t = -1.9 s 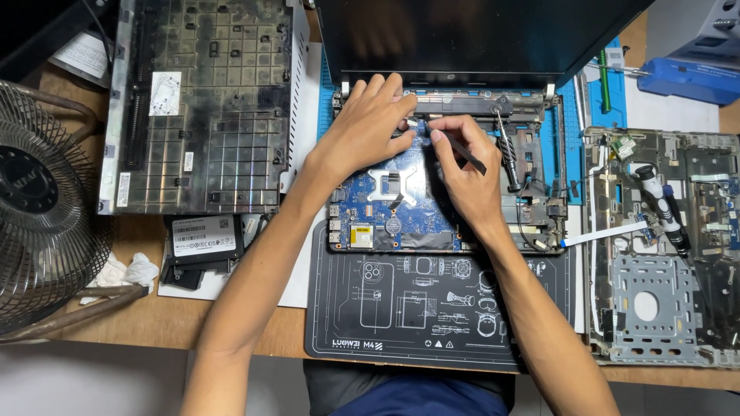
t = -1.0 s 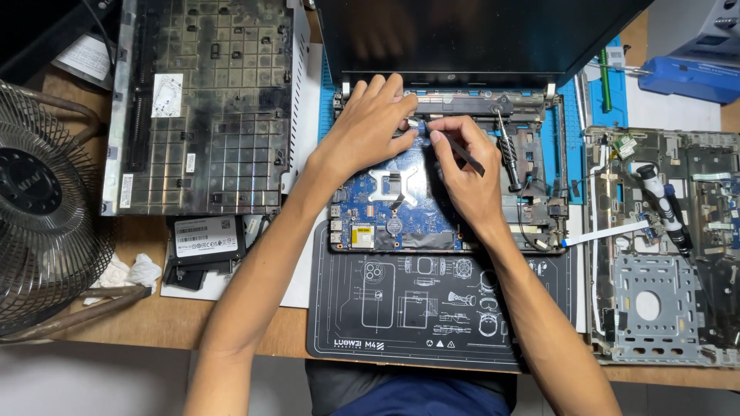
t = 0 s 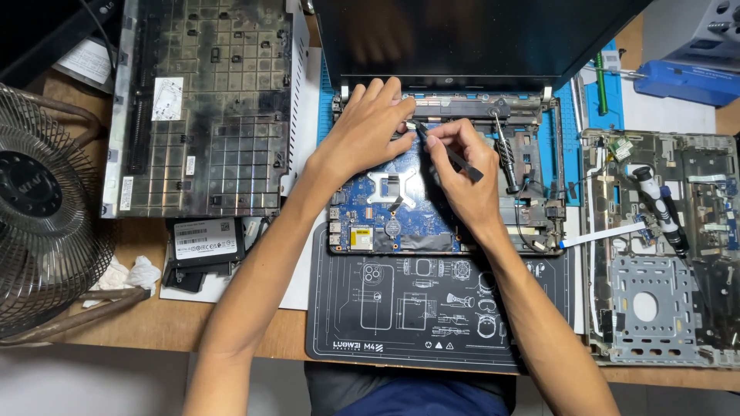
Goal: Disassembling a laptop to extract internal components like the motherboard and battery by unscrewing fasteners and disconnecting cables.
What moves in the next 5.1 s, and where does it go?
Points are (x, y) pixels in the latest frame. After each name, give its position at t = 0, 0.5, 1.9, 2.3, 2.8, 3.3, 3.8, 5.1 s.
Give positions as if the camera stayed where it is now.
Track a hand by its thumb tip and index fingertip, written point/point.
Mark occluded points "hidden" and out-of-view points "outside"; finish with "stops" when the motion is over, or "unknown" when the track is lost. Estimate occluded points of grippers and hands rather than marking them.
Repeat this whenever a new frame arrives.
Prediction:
right hand: (432, 139)/(430, 136) (435, 140)/(432, 138) (434, 138)/(430, 136) (432, 140)/(429, 140) (429, 143)/(426, 143) (428, 144)/(425, 144) (440, 143)/(448, 143) (433, 144)/(440, 148)

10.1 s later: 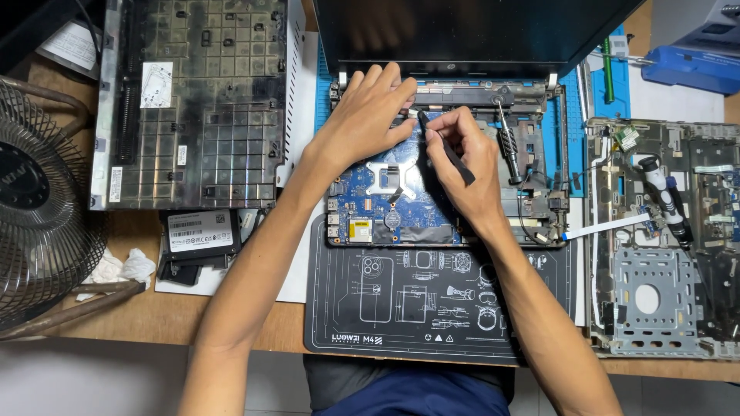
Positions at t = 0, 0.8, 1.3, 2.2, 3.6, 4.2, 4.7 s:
black tweezers: (449, 150) (448, 151) (448, 150) (451, 148) (456, 136) (511, 173) (546, 134)
left hand: (412, 123)/(402, 110) (413, 121)/(402, 109) (414, 120)/(403, 108) (412, 121)/(403, 109) (384, 114)/(400, 109) (436, 67)/(396, 111) (390, 170)/(395, 176)
right hand: (432, 134)/(431, 134) (431, 134)/(430, 133) (430, 134)/(429, 134) (435, 132)/(432, 131) (442, 124)/(440, 116) (514, 129)/(472, 164) (522, 103)/(481, 123)

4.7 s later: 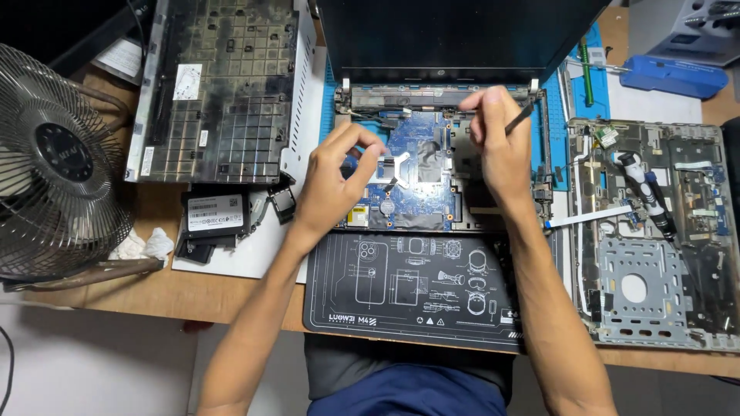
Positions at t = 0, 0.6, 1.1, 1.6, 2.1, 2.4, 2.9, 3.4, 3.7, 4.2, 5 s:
black tweezers: (516, 120) (484, 141) (485, 132) (475, 134) stops
black display cable: (372, 118) (372, 118) (372, 118) (372, 118) (376, 115) (377, 114) (379, 114) (378, 114) (378, 115) (379, 115) (375, 59)
left hand: (377, 147)/(382, 154) (346, 163)/(351, 152) (354, 170)/(351, 154) (346, 138)/(346, 129) (329, 113)/(336, 110) (326, 108)/(335, 110) (337, 107)/(335, 112) (321, 105)/(332, 114) (323, 103)/(334, 111) (334, 104)/(337, 112) (364, 78)/(363, 83)
right hand: (492, 93)/(460, 113) (469, 144)/(453, 149) (460, 137)/(450, 146) (448, 148)/(446, 144) (455, 147)/(450, 142) (451, 146)/(448, 138) stops

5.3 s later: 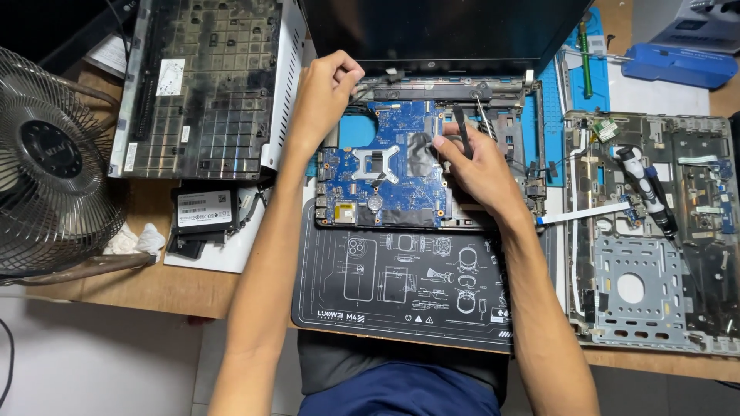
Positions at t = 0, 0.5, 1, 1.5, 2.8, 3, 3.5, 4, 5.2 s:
blue laptop motherboard: (387, 170) (389, 169) (389, 170) (389, 168) (389, 168) (389, 170) (390, 170) (388, 167) (355, 254)
black display cable: (372, 82) (366, 110) (365, 111) (367, 109) (372, 103) stops
left hand: (356, 72)/(362, 78) (314, 106)/(324, 96) (318, 104)/(326, 106) (324, 107)/(327, 116) (375, 149)/(375, 134) (379, 152)/(379, 134) (379, 149)/(378, 133) (382, 150)/(379, 132) (346, 234)/(340, 223)
right hand: (436, 140)/(432, 134) (437, 139)/(433, 135) (437, 140)/(434, 133) (438, 140)/(433, 138) (436, 147)/(443, 123) (435, 148)/(444, 123) (434, 144)/(444, 121) (435, 139)/(444, 121) (453, 121)/(439, 129)

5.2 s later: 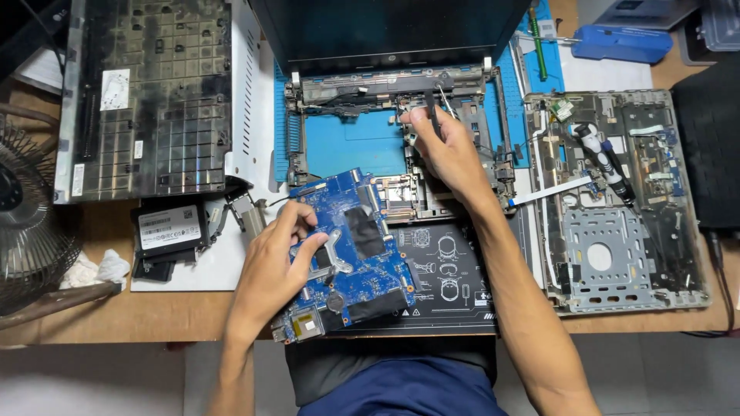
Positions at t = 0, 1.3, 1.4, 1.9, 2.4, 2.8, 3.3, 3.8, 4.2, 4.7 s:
blue laptop motherboard: (335, 254) (331, 269) (322, 271) (225, 283) (121, 115) (143, 93) (149, 96) stops
black tweezers: (434, 117) (508, 162) (510, 163) (509, 165) (506, 166) stops
left hand: (324, 235)/(316, 225) (317, 244)/(315, 213) (309, 249)/(307, 219) (194, 257)/(177, 218) (80, 103)/outside (117, 68)/(35, 53) (138, 87)/(87, 62) (118, 91)/(78, 67) (97, 97)/(63, 76) (315, 222)/(312, 208)
right hand: (418, 111)/(405, 120) (480, 166)/(473, 162) (480, 164)/(474, 160) (479, 167)/(473, 164) (476, 167)/(471, 163) stops

